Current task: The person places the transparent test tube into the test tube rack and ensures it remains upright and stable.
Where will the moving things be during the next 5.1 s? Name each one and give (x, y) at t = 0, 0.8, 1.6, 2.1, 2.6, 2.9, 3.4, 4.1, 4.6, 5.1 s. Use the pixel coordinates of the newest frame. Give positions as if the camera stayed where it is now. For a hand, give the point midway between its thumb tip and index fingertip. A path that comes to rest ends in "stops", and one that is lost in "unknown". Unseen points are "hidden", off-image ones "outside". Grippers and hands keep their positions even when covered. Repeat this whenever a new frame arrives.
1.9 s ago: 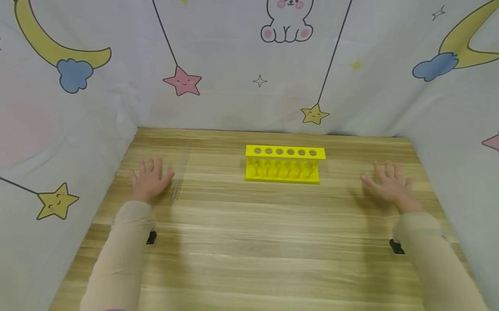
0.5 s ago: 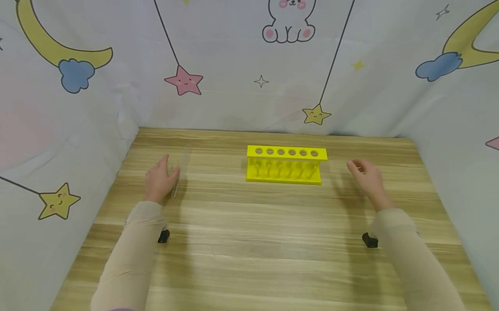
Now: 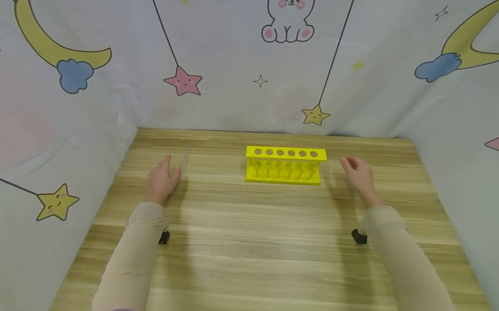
left hand: (172, 162) (174, 161) (178, 159) (179, 159) (178, 158) (178, 158) (180, 159) stops
right hand: (337, 158) (322, 153) (317, 151) stops

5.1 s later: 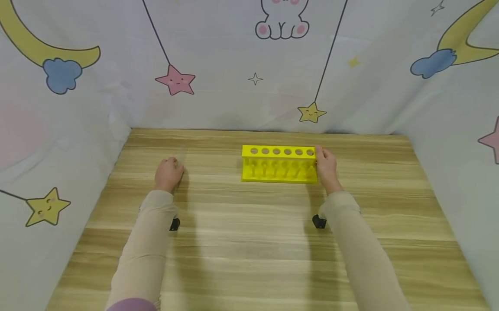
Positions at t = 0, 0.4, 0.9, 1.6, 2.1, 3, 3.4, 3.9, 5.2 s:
transparent test tube: (177, 172) (178, 171) (179, 171) (179, 170) (177, 168) (175, 162) (176, 159) (178, 157) (177, 151)
left hand: (177, 163) (178, 164) (177, 164) (178, 165) (176, 164) (176, 158) (176, 155) (179, 151) (180, 145)

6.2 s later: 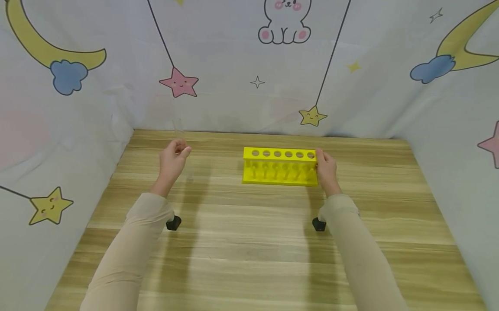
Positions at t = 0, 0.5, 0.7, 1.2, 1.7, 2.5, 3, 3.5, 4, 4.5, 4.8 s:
transparent test tube: (183, 150) (187, 149) (188, 149) (192, 147) (196, 144) (205, 138) (212, 133) (217, 129) (224, 127) (232, 126) (235, 126)
left hand: (186, 146) (189, 144) (191, 144) (195, 142) (199, 140) (209, 136) (215, 133) (220, 130) (227, 129) (234, 128) (238, 127)

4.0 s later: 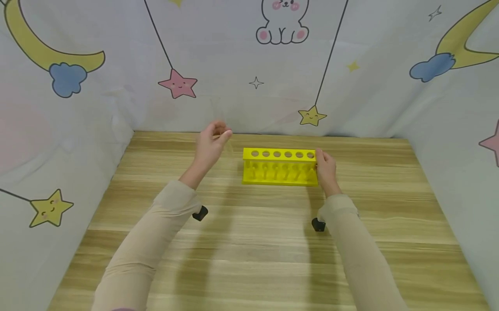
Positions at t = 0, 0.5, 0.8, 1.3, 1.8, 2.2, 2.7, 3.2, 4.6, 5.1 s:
transparent test tube: (223, 128) (230, 127) (233, 126) (238, 124) (243, 122) (250, 120) (253, 120) (254, 122) (254, 127) (255, 131)
left hand: (226, 130) (233, 129) (236, 127) (240, 125) (246, 123) (251, 122) (255, 122) (256, 122) (256, 126) (256, 129)

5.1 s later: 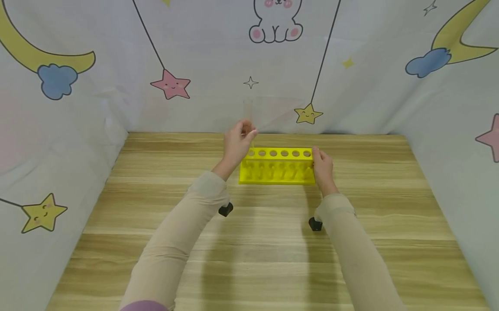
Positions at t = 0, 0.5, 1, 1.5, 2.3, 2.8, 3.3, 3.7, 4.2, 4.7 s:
transparent test tube: (250, 130) (251, 135) (251, 138) (251, 140) (251, 143) (251, 144) (250, 147) stops
left hand: (251, 129) (252, 132) (252, 136) (252, 138) (252, 141) (251, 142) stops

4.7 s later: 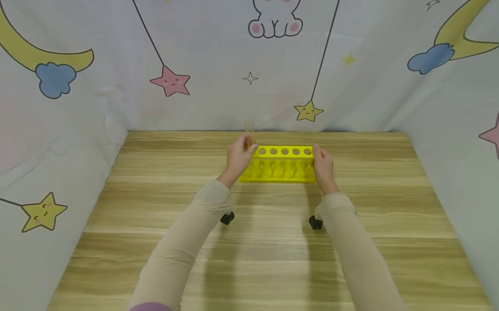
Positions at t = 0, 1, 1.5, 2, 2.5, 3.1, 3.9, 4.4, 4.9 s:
left hand: (251, 144) (252, 141) (252, 140) (250, 141) (248, 144) (247, 147) (238, 148) (231, 153) (224, 163)
right hand: (310, 153) (310, 152) (310, 152) (310, 152) (310, 152) (308, 149) (318, 149) (321, 151) (320, 159)

